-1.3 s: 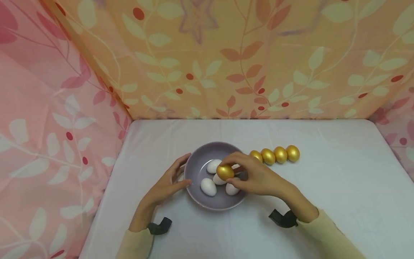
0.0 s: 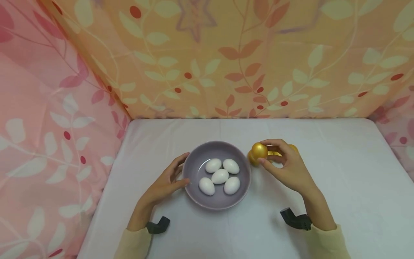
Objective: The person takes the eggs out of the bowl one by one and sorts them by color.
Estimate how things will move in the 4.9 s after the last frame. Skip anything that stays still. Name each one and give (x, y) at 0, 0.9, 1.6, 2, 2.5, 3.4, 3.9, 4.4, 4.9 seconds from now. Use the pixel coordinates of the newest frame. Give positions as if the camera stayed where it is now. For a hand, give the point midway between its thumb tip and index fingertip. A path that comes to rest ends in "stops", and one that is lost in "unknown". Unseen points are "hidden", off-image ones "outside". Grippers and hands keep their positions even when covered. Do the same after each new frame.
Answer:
golden egg: (259, 151) (281, 144) (298, 142) (305, 145) (309, 147) (305, 152) stops
right hand: (261, 154) (283, 145) (298, 142) (306, 143) (312, 145) (306, 150) (308, 148) (311, 146) (294, 142)

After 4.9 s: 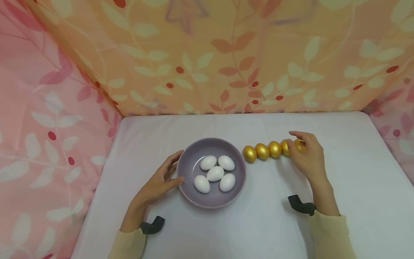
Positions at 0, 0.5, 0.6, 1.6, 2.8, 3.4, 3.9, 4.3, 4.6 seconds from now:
white egg: (208, 163) (208, 163) (208, 163) (205, 164) (206, 161) (211, 162) (220, 160) (232, 161) (245, 164)
right hand: (290, 138) (249, 147) (244, 149) (204, 166) (204, 165) (208, 165) (217, 165) (231, 164) (245, 167)

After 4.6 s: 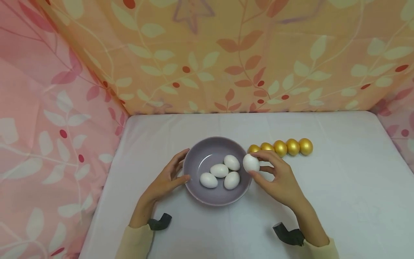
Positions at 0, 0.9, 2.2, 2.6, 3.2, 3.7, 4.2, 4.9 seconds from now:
white egg: (251, 163) (264, 176) (262, 179) (262, 178) (262, 178) (258, 181) stops
right hand: (251, 166) (263, 178) (261, 179) (260, 177) (261, 176) (263, 169) (252, 160) (228, 159)

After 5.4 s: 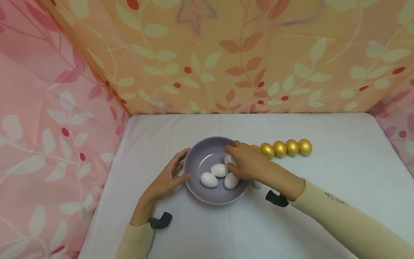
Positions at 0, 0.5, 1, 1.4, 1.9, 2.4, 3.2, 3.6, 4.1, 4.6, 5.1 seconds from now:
white egg: (230, 161) (228, 161) (222, 164) (223, 164) (222, 162) (223, 160) (228, 155) (234, 159) (241, 159) (251, 161) (261, 165)
right hand: (226, 160) (226, 165) (220, 165) (221, 165) (220, 164) (220, 162) (225, 158) (231, 161) (241, 161) (251, 161) (263, 166)

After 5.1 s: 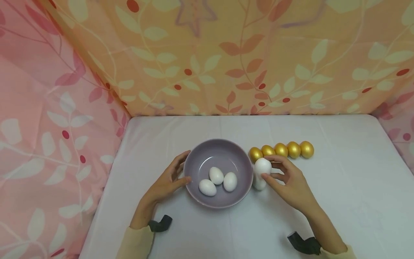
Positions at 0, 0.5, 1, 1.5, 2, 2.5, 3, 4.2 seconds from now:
white egg: (262, 168) (274, 172) (274, 177) (272, 178) (271, 179) (271, 177) (272, 173) (272, 173)
right hand: (263, 169) (273, 173) (273, 177) (270, 178) (269, 177) (270, 175) (264, 169) (222, 165)

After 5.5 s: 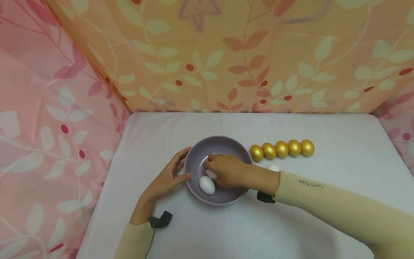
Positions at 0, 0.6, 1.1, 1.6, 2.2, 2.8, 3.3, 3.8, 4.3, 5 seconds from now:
white egg: (212, 173) (210, 173) (212, 172) (216, 167) (223, 163) (230, 167) (240, 166) (252, 167) (263, 167) (286, 168)
right hand: (211, 175) (208, 175) (212, 174) (214, 170) (219, 165) (227, 169) (239, 168) (252, 170) (265, 170) (285, 169)

